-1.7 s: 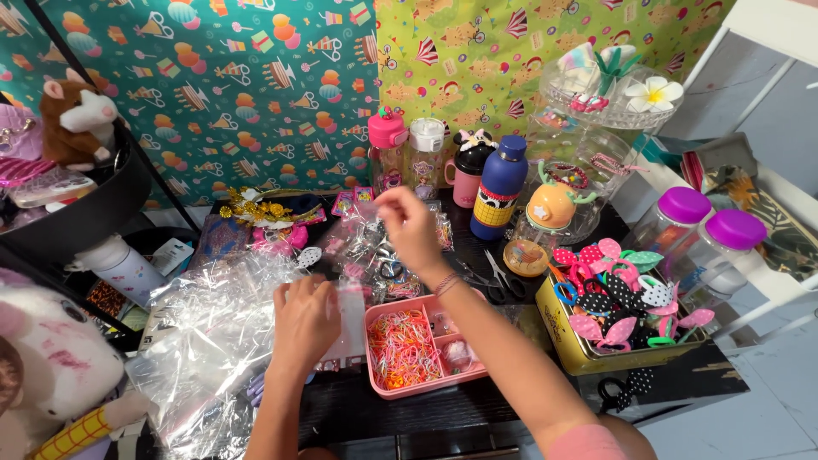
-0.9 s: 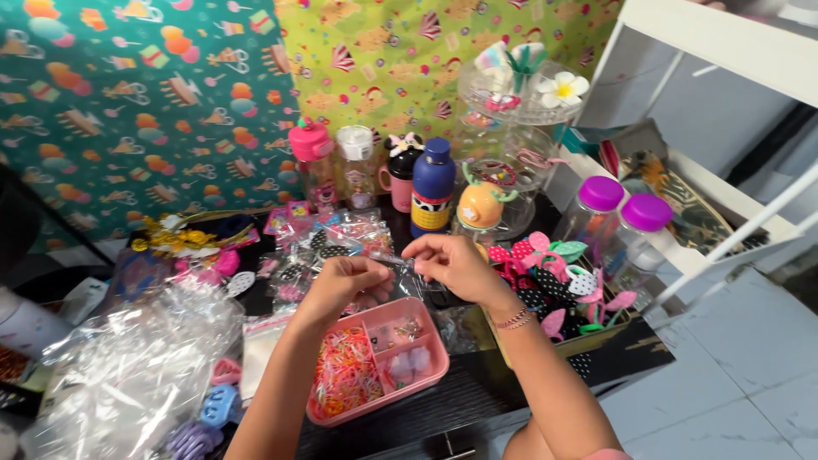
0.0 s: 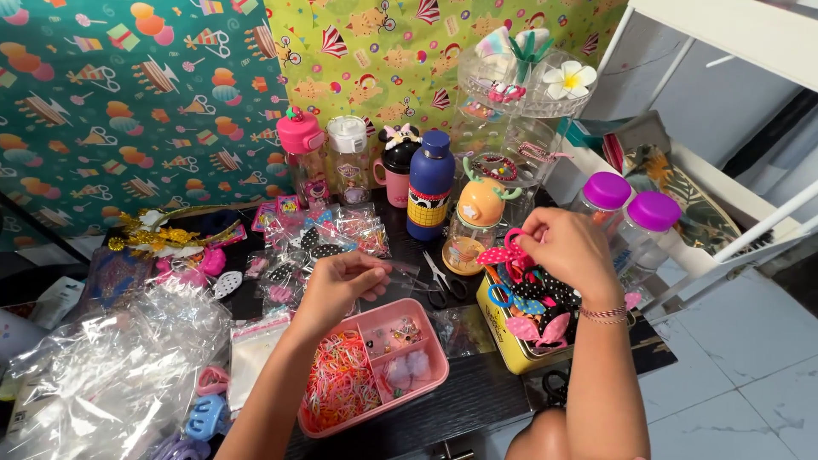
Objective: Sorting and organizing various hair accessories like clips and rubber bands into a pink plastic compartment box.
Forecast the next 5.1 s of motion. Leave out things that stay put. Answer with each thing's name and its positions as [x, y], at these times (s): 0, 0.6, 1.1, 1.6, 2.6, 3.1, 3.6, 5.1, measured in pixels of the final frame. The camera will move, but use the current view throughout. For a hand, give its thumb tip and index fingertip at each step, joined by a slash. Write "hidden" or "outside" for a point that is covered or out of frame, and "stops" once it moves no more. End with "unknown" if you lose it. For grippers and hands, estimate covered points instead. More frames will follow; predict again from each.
red polka-dot bow hair tie: [509, 256] [445, 235] [411, 270] [403, 258] [404, 258] [404, 266] [409, 274] [398, 250]
left hand: [384, 272]/[387, 270] [396, 276]/[391, 278] [404, 283]/[401, 280] [405, 290]/[400, 294] [398, 279]/[393, 289] [393, 272]/[380, 243] [397, 279]/[404, 282] [390, 275]/[376, 249]
right hand: [522, 244]/[524, 241] [460, 241]/[445, 242] [405, 271]/[411, 280] [407, 264]/[405, 271] [409, 260]/[408, 271] [412, 252]/[415, 270] [404, 259]/[407, 276] [399, 255]/[403, 278]

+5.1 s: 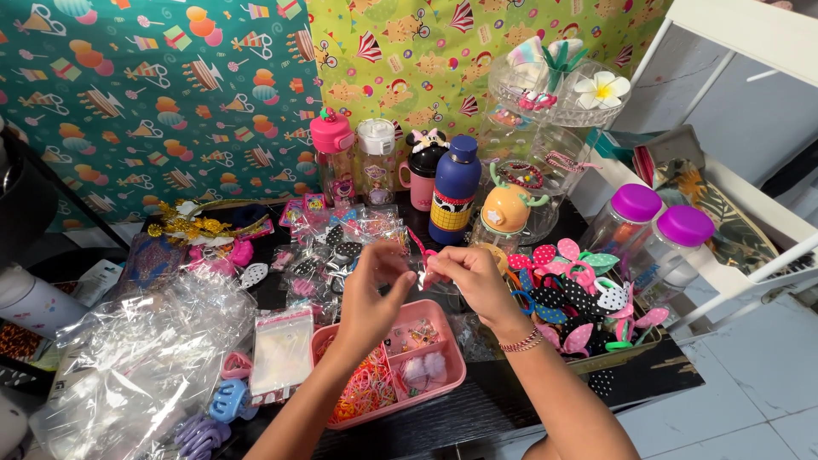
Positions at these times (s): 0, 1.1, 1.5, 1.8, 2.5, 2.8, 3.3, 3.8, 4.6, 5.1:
red polka-dot bow hair tie: [423, 252] [425, 250] [424, 238] [433, 238] [426, 242] [422, 251] stops
left hand: [414, 276]/[401, 249] [423, 286]/[419, 276] [425, 276]/[412, 258] [407, 269]/[409, 260] [421, 276]/[416, 288] [417, 273]/[413, 283] [434, 286]/[438, 276] [425, 285]/[427, 290] [418, 276]/[414, 272] [420, 287]/[401, 234]
right hand: [424, 257]/[427, 279] [431, 260]/[432, 282] [431, 260]/[410, 267] [426, 261]/[418, 244] [426, 263]/[429, 279] [428, 269]/[433, 287] [435, 265]/[442, 288] [430, 267]/[434, 293] [421, 279]/[422, 282] [430, 276]/[433, 289]

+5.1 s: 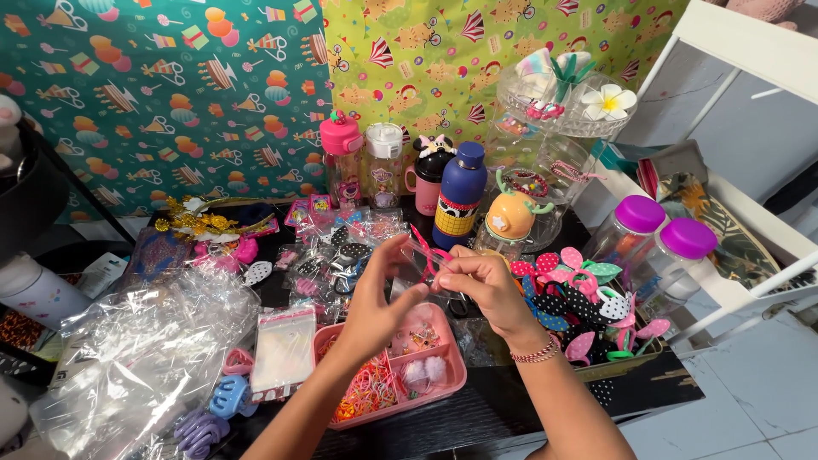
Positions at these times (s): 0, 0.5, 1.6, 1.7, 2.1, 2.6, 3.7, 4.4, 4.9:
red polka-dot bow hair tie: [429, 252] [430, 255] [425, 247] [423, 248] [436, 242] [422, 252] [414, 259] [425, 275] [424, 279]
left hand: [426, 289]/[408, 236] [424, 284]/[418, 278] [419, 278]/[407, 292] [413, 280]/[403, 292] [402, 286]/[396, 291] [408, 285]/[398, 269] [409, 292]/[401, 289] [434, 337]/[430, 258] [425, 317]/[421, 270]
right hand: [436, 278]/[438, 291] [431, 289]/[442, 292] [423, 286]/[433, 288] [423, 289]/[431, 290] [434, 276]/[445, 284] [417, 289]/[422, 289] [419, 292]/[427, 294] [425, 289]/[427, 293] [419, 291]/[419, 296]

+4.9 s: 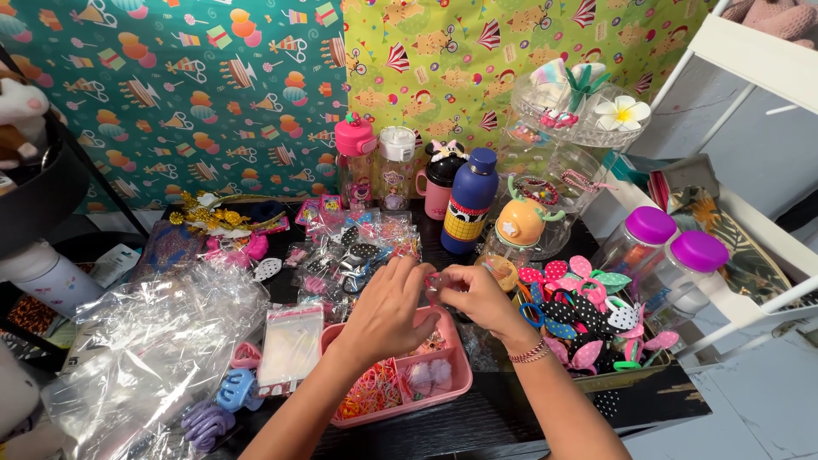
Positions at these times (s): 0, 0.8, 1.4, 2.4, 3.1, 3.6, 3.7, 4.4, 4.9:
red polka-dot bow hair tie: [435, 281] [469, 227] [429, 257] [379, 245] [343, 243] [348, 243] [348, 242] [326, 237] [327, 237]
small clear plastic bag: [428, 281] [415, 264] [415, 276] [368, 270] [355, 278] [363, 275] [362, 275] [333, 271] [329, 272]
left hand: [434, 319]/[432, 272] [432, 299]/[412, 258] [432, 298]/[409, 272] [390, 275]/[365, 239] [346, 272]/[343, 264] [353, 273]/[351, 264] [351, 268]/[352, 264] [312, 252]/[318, 249] [305, 264]/[309, 264]
right hand: [429, 293]/[429, 298] [479, 253]/[481, 234] [436, 267]/[438, 269] [378, 257]/[369, 243] [357, 255]/[362, 253] [361, 239]/[364, 235] [363, 244]/[363, 238] [333, 242]/[335, 248] [328, 260]/[321, 260]

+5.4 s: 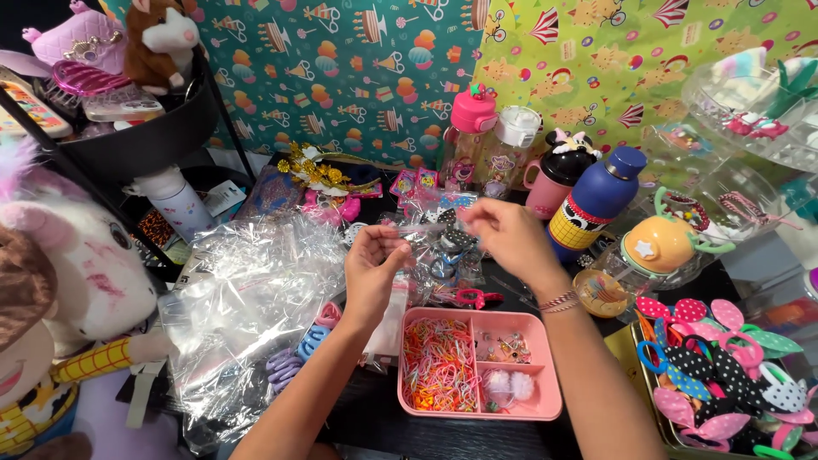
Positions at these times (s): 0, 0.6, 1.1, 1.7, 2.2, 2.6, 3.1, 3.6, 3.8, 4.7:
red polka-dot bow hair tie: [476, 298] [489, 287] [432, 212] [409, 217] [402, 225] [396, 225] [392, 225] [393, 232] [395, 232] [385, 252]
small clear plastic bag: [422, 245] [412, 253] [411, 249] [405, 245] [400, 247] [398, 248] [397, 250] [397, 251] [398, 251] [389, 255]
left hand: [408, 247]/[395, 235] [414, 253]/[393, 230] [415, 252]/[386, 224] [412, 250]/[385, 221] [412, 251]/[386, 221] [408, 247]/[382, 220] [400, 242]/[374, 221] [398, 240]/[376, 220] [400, 241]/[378, 221] [387, 233]/[371, 222]
right hand: [478, 225]/[462, 223] [489, 292]/[492, 291] [448, 220]/[432, 210] [425, 227]/[423, 237] [422, 225]/[417, 245] [416, 223]/[406, 226] [407, 231]/[406, 233] [416, 238]/[397, 235] [421, 228]/[409, 214] [408, 249]/[398, 252]

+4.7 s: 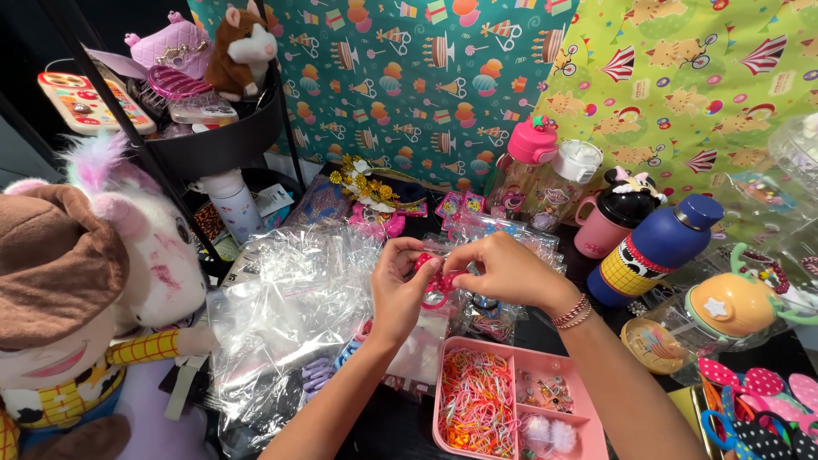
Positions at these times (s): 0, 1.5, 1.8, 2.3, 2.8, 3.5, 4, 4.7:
red polka-dot bow hair tie: [436, 280] [444, 279] [438, 273] [453, 275] [460, 296] [462, 305] [467, 300] [458, 308]
small clear plastic bag: [437, 281] [440, 281] [439, 274] [453, 274] [459, 291] [460, 297] [463, 292] [456, 300]
left hand: [437, 259]/[422, 245] [443, 261]/[441, 259] [418, 248]/[434, 253] [434, 258]/[428, 250] [454, 270]/[462, 264] [447, 270]/[456, 273] [456, 272]/[458, 272] [435, 272]/[437, 282]
right hand: [457, 278]/[447, 279] [458, 258]/[462, 264] [462, 260]/[458, 253] [476, 253]/[472, 247] [467, 274]/[453, 273] [469, 278]/[456, 279] stops

